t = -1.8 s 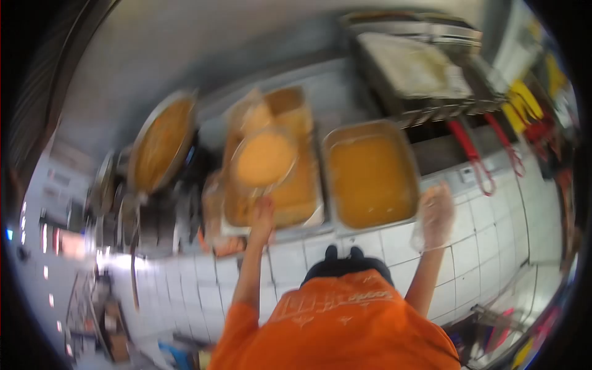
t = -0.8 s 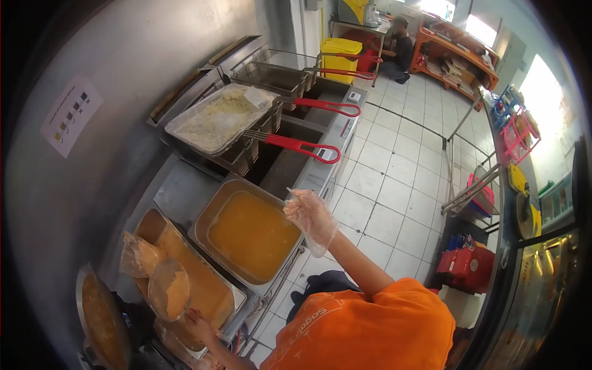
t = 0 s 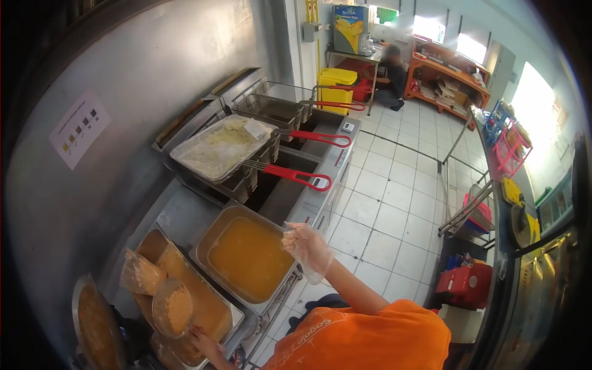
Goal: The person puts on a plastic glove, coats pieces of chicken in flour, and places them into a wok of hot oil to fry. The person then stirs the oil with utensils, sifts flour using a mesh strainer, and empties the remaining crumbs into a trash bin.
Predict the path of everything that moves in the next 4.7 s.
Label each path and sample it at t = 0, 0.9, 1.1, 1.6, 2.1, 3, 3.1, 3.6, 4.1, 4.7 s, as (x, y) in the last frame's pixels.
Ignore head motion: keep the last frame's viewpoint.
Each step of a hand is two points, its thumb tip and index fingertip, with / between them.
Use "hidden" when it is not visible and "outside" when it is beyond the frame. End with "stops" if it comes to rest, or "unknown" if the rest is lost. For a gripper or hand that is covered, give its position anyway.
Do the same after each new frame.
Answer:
mesh strainer with red handle: (172, 308) (165, 311) (168, 313) (169, 310) (164, 303) (165, 302) (165, 304) (159, 307) (166, 302) (159, 301)
left hand: (190, 326)/(199, 327) (188, 326)/(200, 329) (188, 328)/(200, 331) (185, 325)/(197, 330) (181, 315)/(193, 319) (188, 321)/(196, 324) (187, 322)/(195, 325) (179, 325)/(191, 328) stops
right hand: (301, 227)/(291, 225) (258, 237)/(251, 235) (257, 240)/(247, 239) (268, 232)/(260, 231) (272, 236)/(264, 235) (267, 237)/(258, 236) (270, 237)/(260, 235) (275, 238)/(265, 235) (272, 239)/(262, 236) (299, 253)/(294, 245)

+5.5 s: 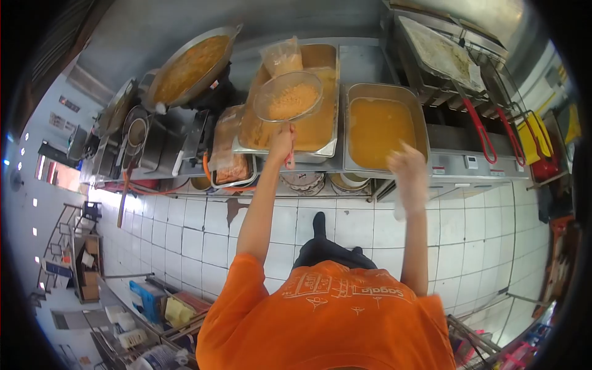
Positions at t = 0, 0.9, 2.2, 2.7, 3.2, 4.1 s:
mesh strainer with red handle: (288, 97) (291, 83) (287, 84) (280, 86) (279, 88) (289, 91)
dial probe thermometer: (160, 108) (160, 108) (160, 108) (160, 108) (160, 109) (123, 123)
left hand: (286, 121)/(296, 134) (198, 153)/(196, 158) (175, 166)/(173, 168) (136, 134)/(132, 133) (163, 106)/(153, 102) (122, 124)/(113, 117)
right hand: (405, 158)/(402, 150) (304, 102)/(310, 97) (300, 93)/(305, 94) (294, 97)/(299, 95) (293, 97)/(297, 96) (302, 99)/(307, 101)

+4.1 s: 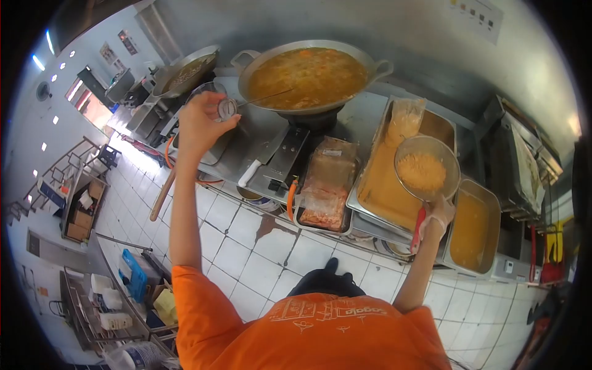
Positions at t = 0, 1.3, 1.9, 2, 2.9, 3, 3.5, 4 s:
mesh strainer with red handle: (426, 168) (402, 168) (406, 173) (405, 165) (449, 199) (472, 218) (533, 284) hidden
dial probe thermometer: (228, 109) (148, 100) (153, 96) (155, 92) hidden hidden hidden hidden
left hand: (236, 115)/(222, 96) (147, 100)/(142, 96) (155, 98)/(148, 91) (156, 94)/(148, 90) (408, 269)/(407, 264) (444, 281)/(439, 275) (517, 320)/(511, 323) unknown
right hand: (438, 185)/(437, 187) (400, 190)/(412, 191) (401, 200)/(417, 203) (400, 197)/(415, 195) (456, 219)/(453, 222) (477, 238)/(473, 240) (526, 296)/(524, 296) (550, 304)/(548, 302)

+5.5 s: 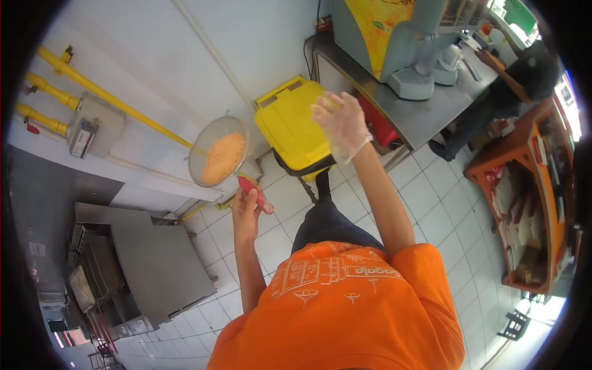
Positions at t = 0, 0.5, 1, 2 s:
mesh strainer with red handle: (218, 152) (233, 130) (285, 130) (310, 138)
left hand: (253, 190)/(253, 182) (269, 165)/(267, 161) (294, 167)/(294, 165) (298, 175)/(298, 158)
right hand: (345, 95)/(329, 97) (349, 48)/(334, 52) (360, 52)/(347, 53) (375, 61)/(365, 61)

